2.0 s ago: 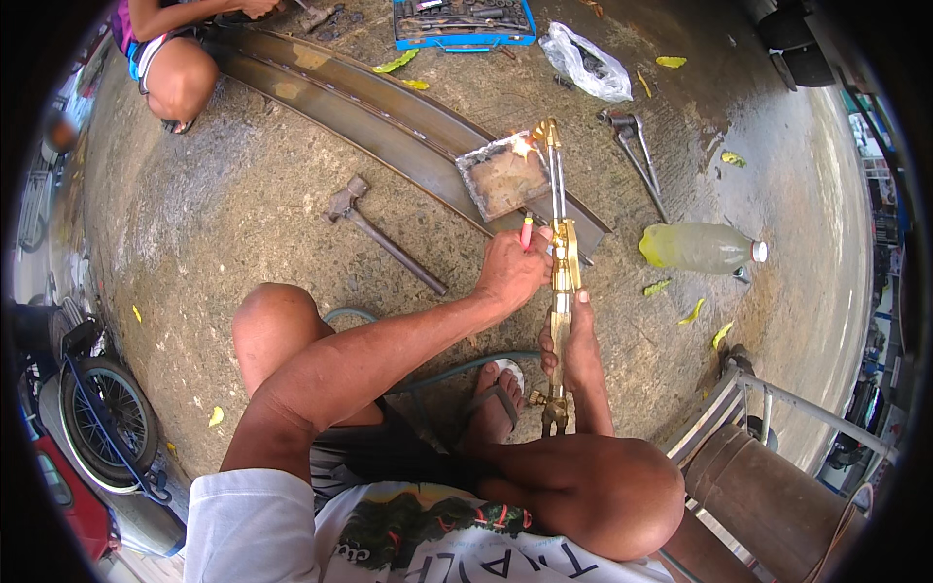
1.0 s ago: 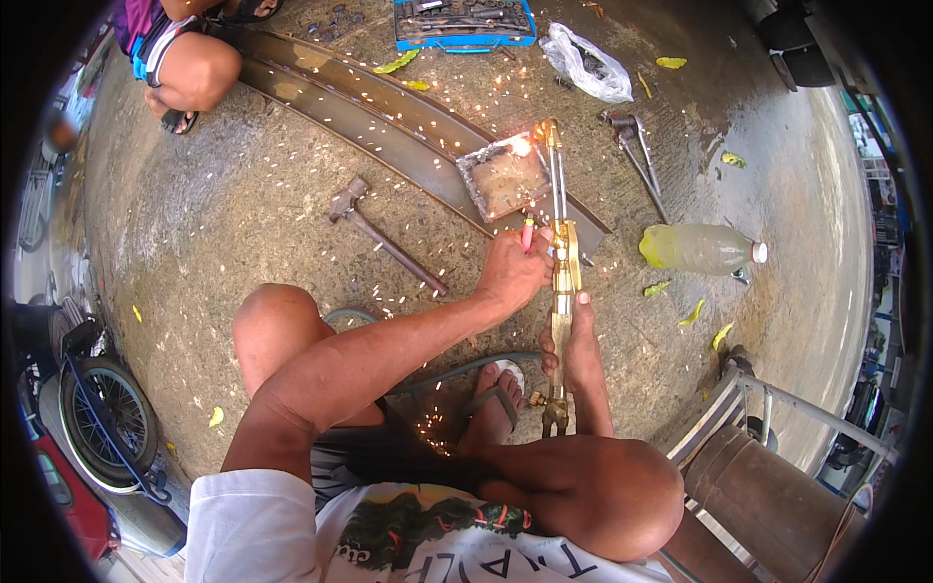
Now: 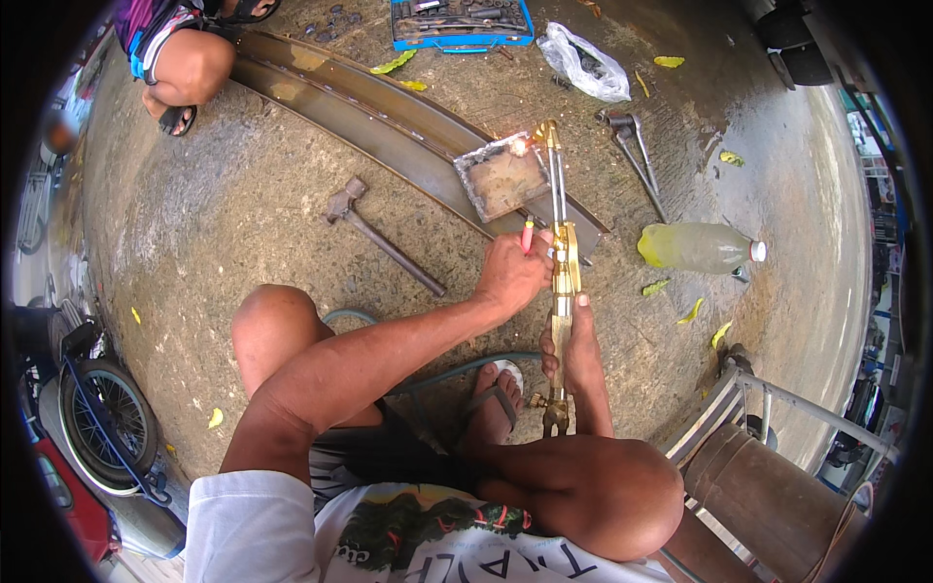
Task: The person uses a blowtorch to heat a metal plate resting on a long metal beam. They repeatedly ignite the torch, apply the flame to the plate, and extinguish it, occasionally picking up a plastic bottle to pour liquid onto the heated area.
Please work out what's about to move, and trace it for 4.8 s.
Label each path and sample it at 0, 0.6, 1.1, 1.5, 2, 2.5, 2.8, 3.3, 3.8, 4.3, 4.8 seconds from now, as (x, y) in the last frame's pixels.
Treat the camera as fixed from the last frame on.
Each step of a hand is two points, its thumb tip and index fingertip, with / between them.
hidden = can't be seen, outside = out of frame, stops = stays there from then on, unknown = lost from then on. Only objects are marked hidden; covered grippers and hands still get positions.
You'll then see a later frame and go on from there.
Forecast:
brass cutting torch: (564, 275) (564, 276) (636, 248) (660, 258) (638, 258) (632, 243) (629, 247) (595, 252) (576, 257) (584, 269) (586, 289)
pink lighter: (526, 236) (527, 237) (537, 308) (563, 380) (535, 418) (527, 410) (536, 397) (540, 256) (547, 257) (570, 247) (574, 286)
left hand: (550, 232)/(548, 257) (551, 235)/(548, 257) (563, 308)/(544, 337) (580, 384)/(581, 368) (560, 396)/(594, 366) (534, 384)/(559, 363) (555, 383)/(568, 350) (577, 241)/(565, 215) (576, 237)/(556, 207) (609, 262)/(610, 267) (605, 298)/(595, 305)
right hand: (588, 294)/(549, 324) (588, 295)/(549, 327) (679, 309)/(597, 315) (716, 303)/(632, 291) (689, 292)/(614, 293) (688, 277)/(609, 281) (680, 283)/(602, 288) (637, 283)/(570, 306) (607, 283)/(548, 309) (607, 294)/(549, 306) (670, 238)/(709, 233)

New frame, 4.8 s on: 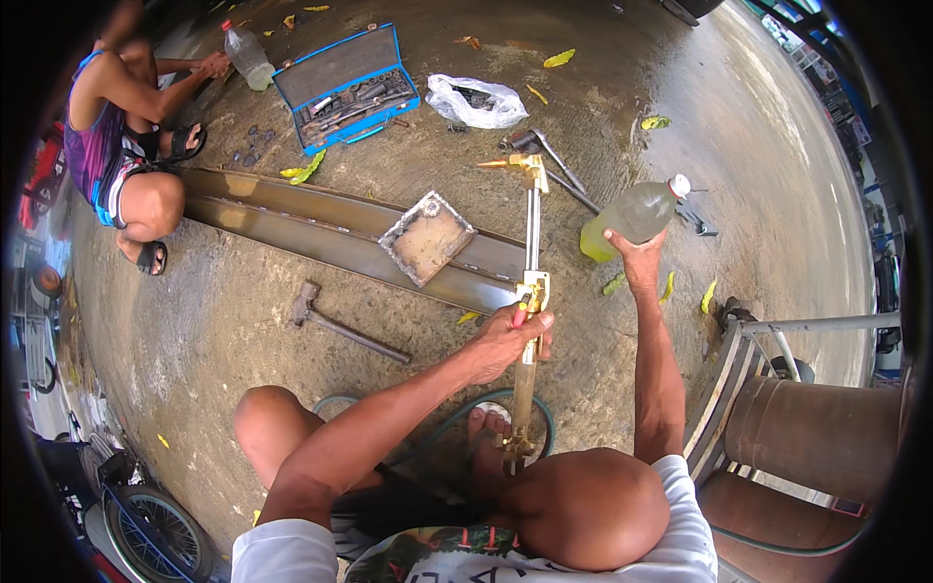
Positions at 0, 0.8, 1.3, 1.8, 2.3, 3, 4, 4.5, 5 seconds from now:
brass cutting torch: (532, 313) (543, 317) (547, 319) (547, 320) (548, 321) (554, 317) (549, 312) (528, 300) (558, 280)
pink lighter: (519, 315) (548, 305) (550, 306) (551, 306) (552, 306) (552, 309) (529, 305) (498, 293) (502, 294)
plastic bottle of yellow-green liquid: (634, 217) (656, 240) (651, 232) (635, 227) (627, 223) (644, 241) (655, 255) stops
left hand: (551, 315)/(549, 324) (564, 310)/(558, 323) (567, 312)/(563, 326) (568, 314)/(563, 325) (568, 314)/(564, 325) (570, 306)/(564, 327) (559, 293)/(564, 307) (537, 283)/(545, 284) (540, 295)/(541, 294)
right hand: (607, 230)/(648, 207) (677, 277)/(680, 209) (679, 264)/(675, 196) (666, 254)/(657, 189) (659, 251)/(647, 184) (644, 264)/(676, 213) (632, 263)/(663, 251) (617, 289)/(589, 297) (598, 295)/(530, 309)

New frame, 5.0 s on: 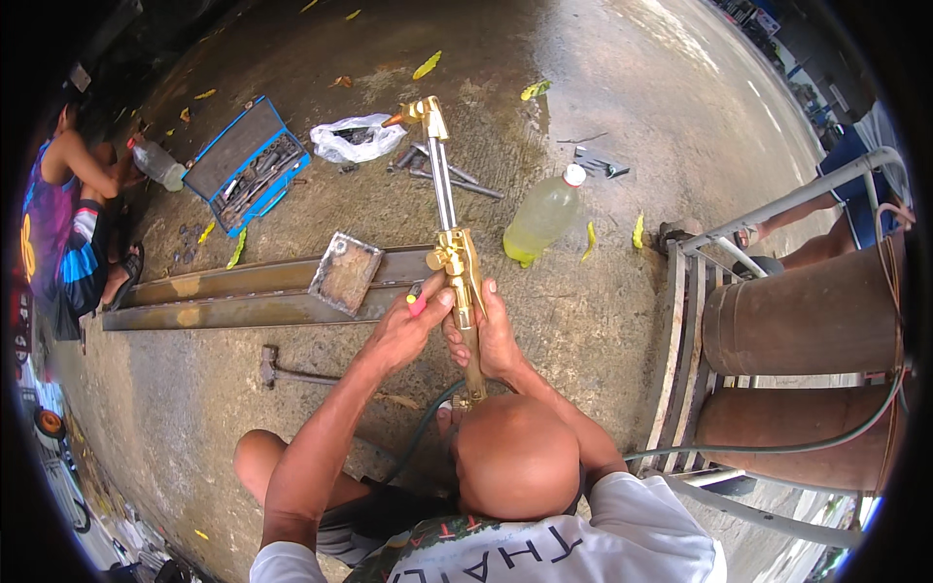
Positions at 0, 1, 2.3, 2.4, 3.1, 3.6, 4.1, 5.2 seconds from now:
brass cutting torch: (459, 274) (446, 214) (426, 252) (423, 253) (397, 261) (399, 258) (393, 257) (395, 250)
pink lighter: (415, 303) (421, 358) (339, 295) (323, 276) (263, 157) (264, 158) (265, 159) (346, 258)
left hand: (445, 293)/(454, 290) (443, 343)/(442, 356) (369, 298)/(363, 324) (344, 274)/(339, 297) (286, 139)/(274, 164) (311, 168)/(314, 199) (288, 139)/(285, 174) (366, 285)/(356, 282)
right hand: (496, 275)/(444, 308) (489, 219)/(434, 265) (476, 263)/(424, 313) (478, 264)/(425, 315) (458, 274)/(410, 331) (459, 273)/(410, 330) (453, 272)/(407, 329) (449, 267)/(403, 322)

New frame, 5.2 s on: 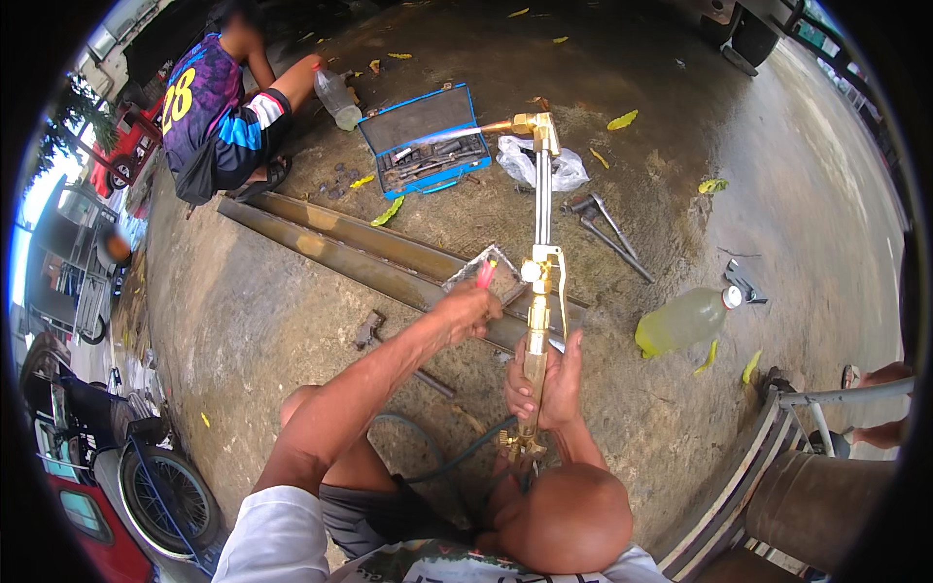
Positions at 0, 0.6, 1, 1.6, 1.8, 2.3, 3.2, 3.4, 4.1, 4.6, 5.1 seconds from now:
brass cutting torch: (541, 291) (585, 309) (597, 329) (557, 356) (549, 358) (552, 358) (548, 359) (544, 359) stops
pink lighter: (485, 274) (514, 426) (540, 429) (530, 431) (530, 433) (537, 451) (509, 411) (494, 364) (499, 344) stops
left hand: (492, 307)/(485, 300) (535, 420)/(531, 426) (559, 433)/(549, 454) (545, 436)/(547, 456) (546, 442)/(551, 455) (551, 461)/(552, 470) (524, 409)/(533, 425) (513, 360)/(527, 367) (516, 338)/(531, 343) stops
right hand: (582, 329)/(518, 359) (625, 331)/(560, 350) (630, 347)/(573, 369) (582, 370)/(553, 404) (572, 369)/(547, 405) (570, 366)/(543, 409) (570, 367)/(544, 403) stops

